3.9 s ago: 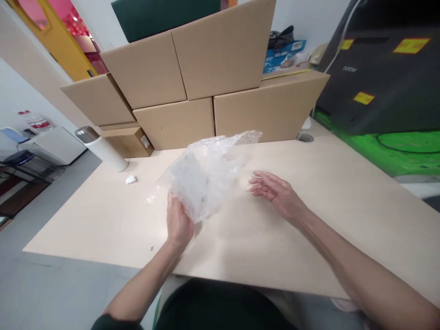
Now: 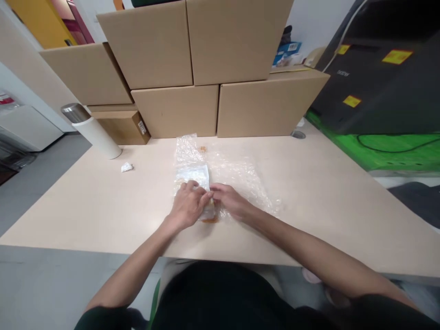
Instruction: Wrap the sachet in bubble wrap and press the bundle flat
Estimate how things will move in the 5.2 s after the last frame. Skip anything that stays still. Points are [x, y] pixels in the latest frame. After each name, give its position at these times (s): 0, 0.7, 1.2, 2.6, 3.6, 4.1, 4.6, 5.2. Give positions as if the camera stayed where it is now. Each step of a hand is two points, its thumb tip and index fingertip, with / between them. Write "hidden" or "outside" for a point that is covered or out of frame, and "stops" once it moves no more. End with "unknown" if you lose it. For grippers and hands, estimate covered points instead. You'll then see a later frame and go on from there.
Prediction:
white and yellow sachet: [195, 182] [196, 182] [237, 181] [227, 220] [229, 223] [232, 189] [226, 177] [224, 179]
clear bubble wrap sheet: [221, 182] [224, 182] [240, 177] [233, 224] [234, 229] [234, 198] [227, 183] [225, 184]
left hand: [210, 192]/[206, 198] [187, 182]/[181, 171] [251, 201]/[250, 191] [207, 154]/[233, 159] [215, 176]/[216, 178] unknown
right hand: [208, 194]/[205, 191] [205, 171]/[200, 178] [258, 189]/[254, 185] [260, 213]/[245, 200] [267, 222]/[257, 208] [246, 167]/[243, 160] [234, 161]/[240, 151] [232, 198]/[231, 161]

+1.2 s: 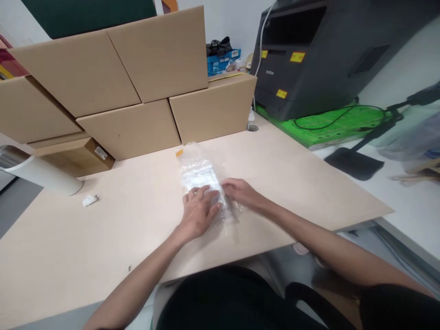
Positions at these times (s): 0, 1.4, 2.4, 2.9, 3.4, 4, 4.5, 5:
white and yellow sachet: [203, 188] [183, 236] [188, 237] [193, 200] [195, 186] stops
clear bubble wrap sheet: [205, 183] [189, 238] [193, 242] [196, 208] [198, 191] stops
left hand: [219, 204]/[218, 193] [152, 175]/[188, 171] [172, 192]/[177, 192] unknown
right hand: [223, 191]/[219, 188] [206, 221]/[194, 211] [214, 227]/[203, 217] [199, 176]/[199, 169] [199, 169]/[203, 158] [204, 205]/[198, 169] [207, 194]/[204, 169] unknown

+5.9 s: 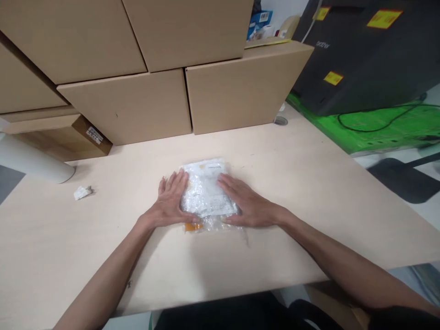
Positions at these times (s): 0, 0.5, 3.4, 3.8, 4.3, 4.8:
white and yellow sachet: [208, 190] [206, 189] [195, 184] [237, 202] [189, 194] [187, 204]
clear bubble wrap sheet: [210, 196] [208, 195] [207, 181] [239, 212] [223, 191] [223, 190]
right hand: [224, 222]/[216, 180] [221, 222]/[214, 182] [252, 176]/[243, 178] [245, 191]/[239, 176] [241, 185]/[241, 160] [249, 168]/[249, 160]

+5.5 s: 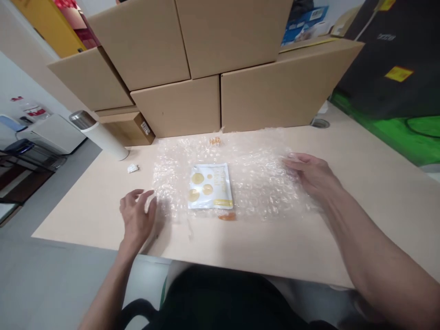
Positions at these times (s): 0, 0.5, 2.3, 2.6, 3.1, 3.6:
white and yellow sachet: [210, 186] [205, 187] [209, 177] [213, 181] [209, 176] [251, 167]
clear bubble wrap sheet: [230, 179] [234, 182] [228, 176] [235, 177] [234, 173] [256, 164]
left hand: [156, 197]/[155, 193] [186, 189]/[182, 196] unknown
right hand: [282, 163]/[289, 157] [280, 168]/[288, 161] [211, 175]/[201, 181] [225, 182]/[223, 173] [212, 171]/[210, 175] [274, 170]/[270, 170]

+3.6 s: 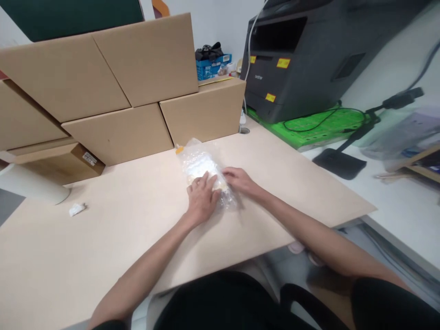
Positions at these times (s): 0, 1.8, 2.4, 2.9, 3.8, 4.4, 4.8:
white and yellow sachet: [205, 177] [193, 189] [195, 193] [195, 194] [188, 194] [176, 200] [179, 210]
clear bubble wrap sheet: [206, 174] [197, 198] [197, 198] [196, 198] [190, 200] [170, 193] [176, 201]
left hand: [218, 190]/[216, 178] [183, 190]/[176, 178] [191, 220]/[180, 179] [191, 221]/[179, 179] [162, 186]/[164, 193] [146, 182]/[149, 177] [151, 182]/[154, 177]
right hand: [220, 176]/[218, 176] [197, 191]/[193, 177] [209, 215]/[196, 179] [208, 215]/[197, 178] [198, 183]/[201, 167] [190, 172]/[185, 167] [181, 186]/[177, 194]

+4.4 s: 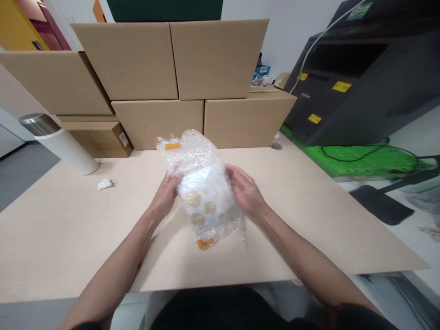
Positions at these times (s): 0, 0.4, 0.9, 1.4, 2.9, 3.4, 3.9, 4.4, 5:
white and yellow sachet: [206, 198] [207, 208] [210, 198] [198, 193] [173, 199] [159, 200] [160, 199] [200, 194] [201, 190]
clear bubble wrap sheet: [203, 189] [208, 199] [217, 198] [221, 188] [216, 189] [203, 192] [204, 187] [217, 187] [221, 182]
left hand: [183, 173]/[183, 168] [187, 174]/[185, 169] [229, 235]/[229, 191] [175, 198]/[173, 187] [155, 204]/[150, 212] [138, 209]/[135, 215] [151, 194]/[145, 197] [205, 197]/[206, 193] [189, 182]/[187, 177]
right hand: [230, 173]/[223, 167] [219, 186]/[209, 192] [219, 195]/[214, 187] [241, 177]/[241, 170] unknown

